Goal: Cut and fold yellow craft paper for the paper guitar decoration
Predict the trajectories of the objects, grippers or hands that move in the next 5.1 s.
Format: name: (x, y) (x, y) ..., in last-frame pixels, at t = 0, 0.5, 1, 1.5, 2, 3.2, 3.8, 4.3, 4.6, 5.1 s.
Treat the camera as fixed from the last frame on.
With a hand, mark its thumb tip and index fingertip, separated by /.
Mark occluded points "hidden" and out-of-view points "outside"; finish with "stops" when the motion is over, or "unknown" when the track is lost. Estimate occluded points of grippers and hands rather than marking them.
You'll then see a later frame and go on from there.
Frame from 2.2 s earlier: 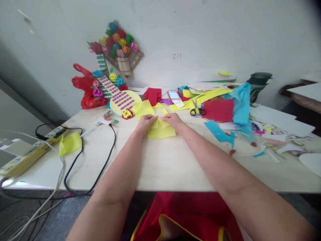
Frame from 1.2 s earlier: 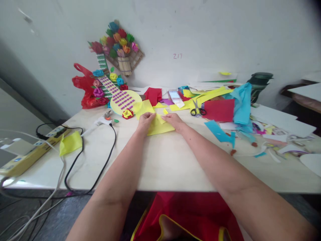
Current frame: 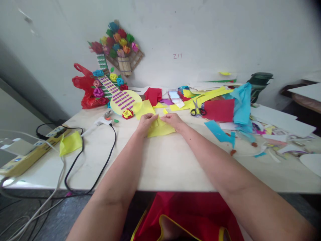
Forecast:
creased yellow craft paper square: (160, 127) (161, 128) (159, 126) (160, 124) (156, 119) (159, 122) stops
left hand: (159, 116)/(154, 120) (160, 116)/(157, 120) (156, 116)/(153, 120) (156, 112)/(154, 116) (147, 110)/(147, 114) (155, 114)/(154, 117) stops
right hand: (160, 118)/(162, 120) (160, 119)/(162, 121) (162, 118)/(163, 119) (165, 112)/(164, 115) (161, 117)/(161, 118) (162, 119)/(164, 120) (162, 119)/(164, 121) (162, 117)/(159, 114) (162, 118)/(158, 114) (163, 120)/(159, 117)

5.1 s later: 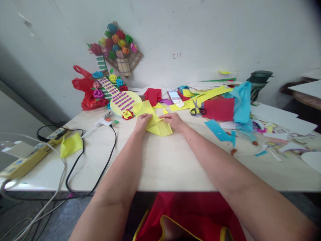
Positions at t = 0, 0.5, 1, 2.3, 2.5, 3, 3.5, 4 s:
left hand: (153, 115)/(152, 117) (152, 113)/(152, 118) (154, 116)/(152, 118) (158, 119)/(154, 121) (158, 119)/(155, 120) (158, 118)/(155, 120) stops

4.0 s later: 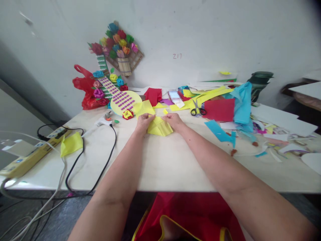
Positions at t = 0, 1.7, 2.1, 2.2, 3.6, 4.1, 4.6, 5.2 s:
creased yellow craft paper square: (160, 127) (160, 128) (161, 127) (162, 127) (158, 120) (158, 122) (159, 122) (160, 124)

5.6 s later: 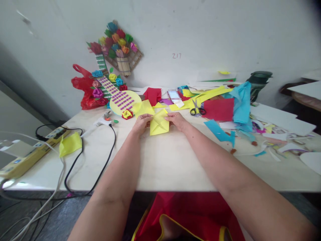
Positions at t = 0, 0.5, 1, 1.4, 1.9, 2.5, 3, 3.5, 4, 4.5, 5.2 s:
left hand: (154, 118)/(153, 118) (154, 119)/(154, 116) (153, 118)/(154, 117) (155, 119)/(155, 115) (157, 119)/(155, 115) (158, 120)/(156, 118) (158, 120)/(157, 118) (157, 119)/(156, 116) (157, 118)/(156, 116) (159, 120)/(158, 117) (160, 121)/(159, 119)

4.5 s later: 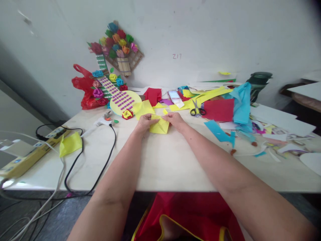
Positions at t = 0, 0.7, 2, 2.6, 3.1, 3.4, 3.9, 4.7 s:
creased yellow craft paper square: (160, 125) (161, 126) (161, 127) (159, 122) (159, 121) (159, 118) (158, 119) (155, 120)
right hand: (162, 117)/(164, 119) (162, 118)/(163, 119) (162, 118)/(163, 120) (166, 110)/(165, 116) (162, 118)/(168, 119) (162, 115)/(167, 118) (160, 116)/(166, 118) (164, 122)/(156, 118)

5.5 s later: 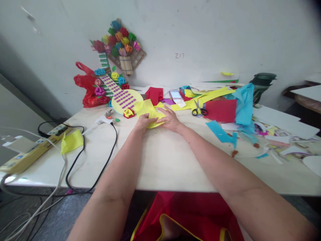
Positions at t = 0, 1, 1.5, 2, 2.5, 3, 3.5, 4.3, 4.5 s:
creased yellow craft paper square: (155, 119) (155, 119) (155, 119) (155, 119) (156, 118) (157, 117) (158, 117) (160, 119) (162, 121)
right hand: (160, 124)/(157, 122) (158, 122)/(161, 123) (159, 121)/(162, 122) (160, 121)/(162, 122) (162, 119)/(163, 119) (164, 113)/(165, 116) (162, 116)/(166, 119) (163, 116)/(164, 116) (163, 118)/(166, 120)

